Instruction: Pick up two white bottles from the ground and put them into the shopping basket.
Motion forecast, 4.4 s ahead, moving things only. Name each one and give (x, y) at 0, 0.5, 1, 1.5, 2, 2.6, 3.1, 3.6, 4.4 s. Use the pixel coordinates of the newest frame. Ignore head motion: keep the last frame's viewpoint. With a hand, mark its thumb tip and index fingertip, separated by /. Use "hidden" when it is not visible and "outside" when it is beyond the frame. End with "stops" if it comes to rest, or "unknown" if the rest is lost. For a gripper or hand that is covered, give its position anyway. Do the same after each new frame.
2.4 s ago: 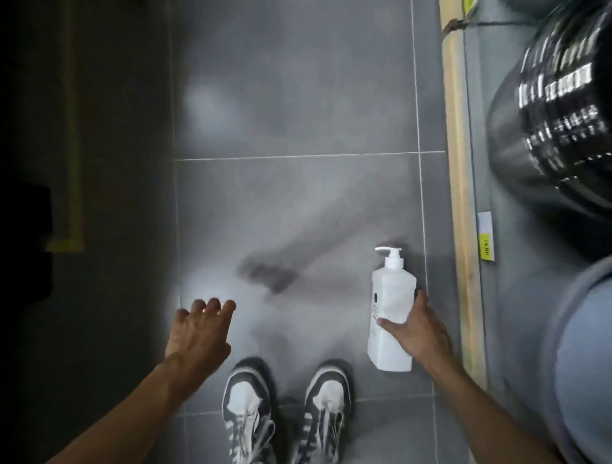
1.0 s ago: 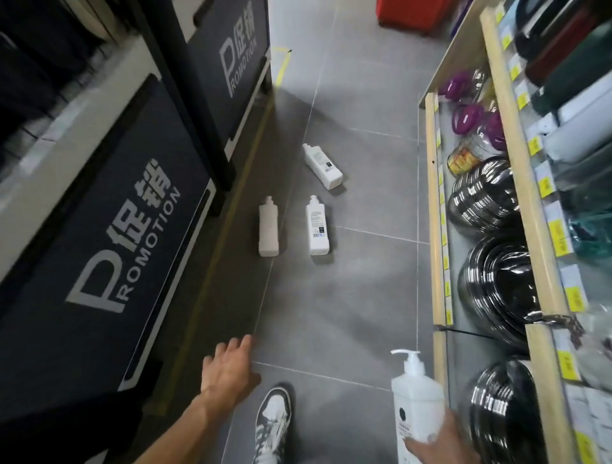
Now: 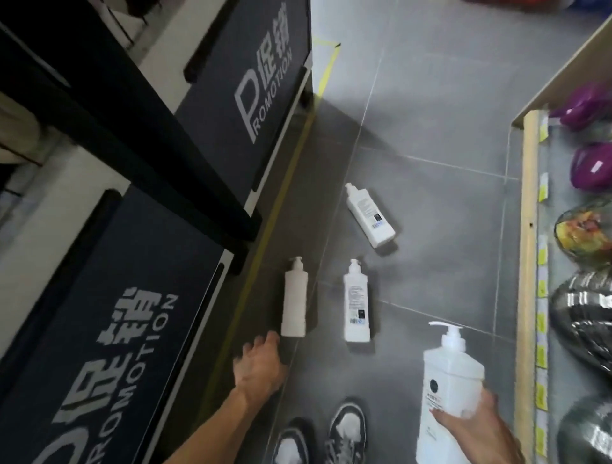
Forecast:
white pump bottle: (449, 402) (425, 370) (408, 349) (381, 311) (308, 29) hidden hidden hidden hidden
white pump bottle: (295, 299) (295, 299) (293, 301) (269, 287) outside hidden hidden hidden hidden
left hand: (290, 362)/(278, 334) (303, 301)/(277, 292) (305, 300)/(283, 291) (283, 280)/(252, 273) outside unknown

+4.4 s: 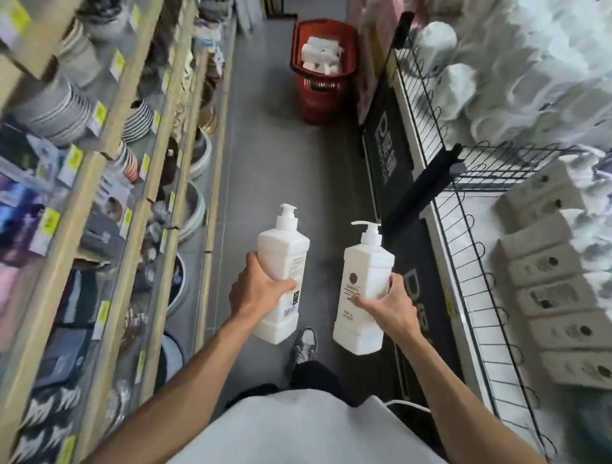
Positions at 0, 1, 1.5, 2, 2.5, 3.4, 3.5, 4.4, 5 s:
white pump bottle: (363, 293) (309, 129) (303, 79) (295, 36) (299, 7) outside outside (343, 19) (342, 57)
white pump bottle: (280, 279) (229, 106) (237, 39) outside outside outside outside outside (333, 21)
left hand: (296, 278)/(264, 260) (243, 97)/(219, 96) (249, 30)/(232, 37) outside outside outside outside outside (335, 23)/(339, 20)
right hand: (350, 295)/(379, 275) (292, 109)/(316, 104) (290, 58)/(311, 56) (281, 10)/(303, 14) outside outside outside outside/(353, 9) (341, 35)/(354, 49)

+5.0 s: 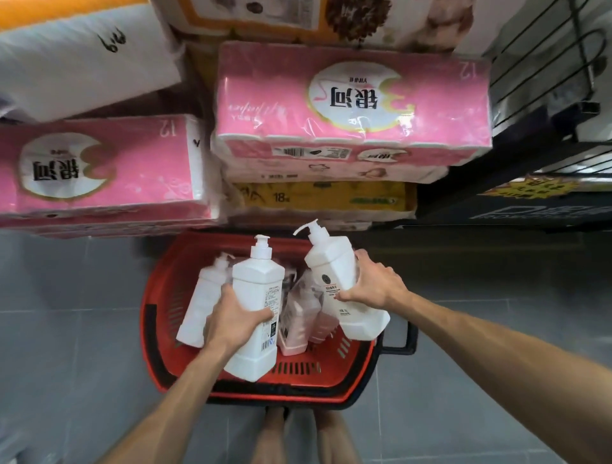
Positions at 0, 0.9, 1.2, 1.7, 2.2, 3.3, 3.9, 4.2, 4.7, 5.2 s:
white pump bottle: (344, 284) (335, 316) (333, 310) (332, 311) (333, 312) (321, 330) (321, 330) (321, 330) hidden hidden
white pump bottle: (254, 314) (269, 323) (267, 324) (266, 328) (265, 330) (279, 347) (279, 347) (279, 347) hidden hidden
left hand: (271, 312)/(241, 294) (284, 321)/(257, 309) (280, 321)/(253, 308) (279, 325)/(253, 314) (278, 326)/(252, 316) (295, 270)/(290, 230) (482, 275)/(535, 77) unknown
right hand: (335, 297)/(352, 259) (326, 318)/(345, 293) (324, 314)/(344, 288) (323, 314)/(344, 290) (323, 317)/(345, 294) (344, 254)/(369, 224) unknown

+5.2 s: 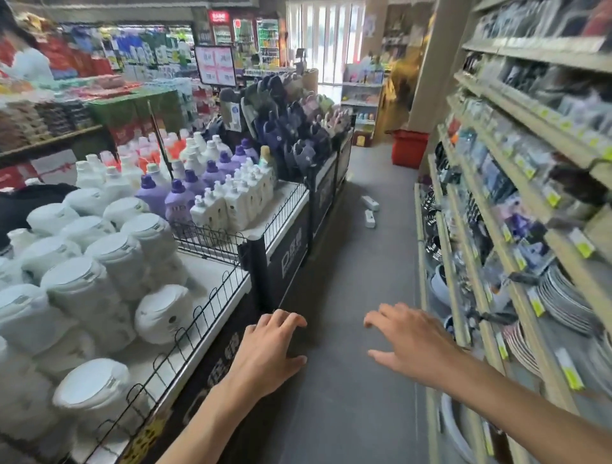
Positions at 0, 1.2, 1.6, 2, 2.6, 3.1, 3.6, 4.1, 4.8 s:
left hand: (309, 349)/(307, 313) (352, 217)/(350, 202) (360, 194)/(358, 181) (356, 172)/(356, 162) (366, 157)/(367, 150) (378, 146)/(377, 140) (377, 136)/(376, 132) (379, 132)/(378, 128) (377, 149)/(373, 147)
right hand: (364, 345)/(365, 319) (390, 226)/(396, 217) (391, 197)/(395, 189) (382, 171)/(386, 165) (391, 156)/(395, 151) (401, 145)/(404, 142) (399, 133)/(402, 130) (401, 130)/(402, 127) (403, 146)/(402, 144)

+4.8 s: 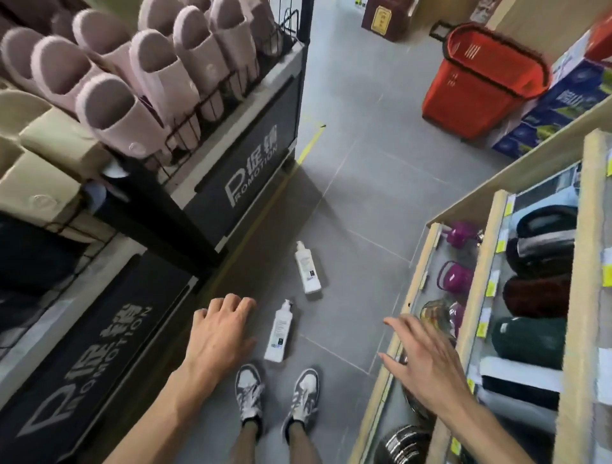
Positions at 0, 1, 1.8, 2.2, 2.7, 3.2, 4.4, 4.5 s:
white pump bottle: (278, 333) (278, 333) (279, 322) (266, 303) (251, 267) (171, 243) outside outside
white pump bottle: (308, 269) (308, 269) (306, 270) (309, 270) (318, 247) (319, 198) (127, 156) (96, 181)
left hand: (256, 331)/(254, 297) (282, 329)/(266, 319) (283, 325)/(270, 316) (271, 302)/(256, 292) (260, 266)/(239, 254) (174, 248)/(147, 225) outside outside
right hand: (378, 355)/(385, 321) (329, 296)/(329, 280) (298, 272)/(312, 266) (303, 270)/(314, 264) (306, 246)/(328, 239) (298, 202)/(338, 189) (117, 184)/(126, 129) (93, 208)/(94, 149)

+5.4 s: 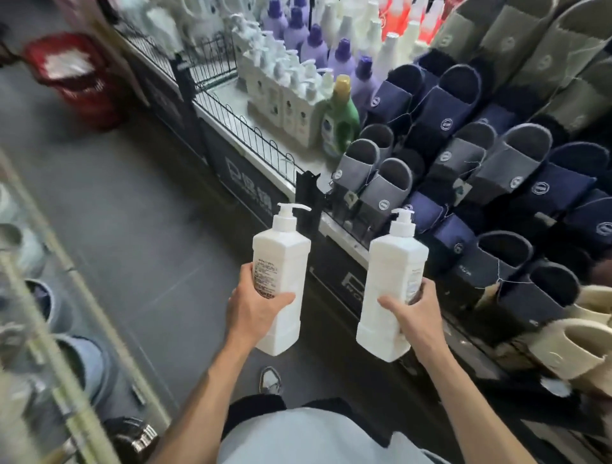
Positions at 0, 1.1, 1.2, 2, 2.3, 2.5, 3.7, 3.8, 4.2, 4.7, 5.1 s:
white pump bottle: (279, 285) (119, 185) (115, 180) (19, 128) outside outside outside outside outside outside outside
white pump bottle: (391, 292) (212, 163) (204, 155) (107, 109) (81, 93) (74, 84) (13, 20) (10, 18) outside outside outside
left hand: (290, 294)/(264, 270) (134, 182)/(107, 183) (127, 176)/(100, 178) (27, 121)/(6, 127) outside outside outside outside outside outside outside
right hand: (374, 295)/(405, 276) (204, 169)/(220, 153) (195, 160)/(210, 144) (96, 108)/(115, 102) (72, 93)/(91, 88) (63, 83)/(83, 79) (3, 18)/(24, 19) outside/(19, 15) outside outside outside

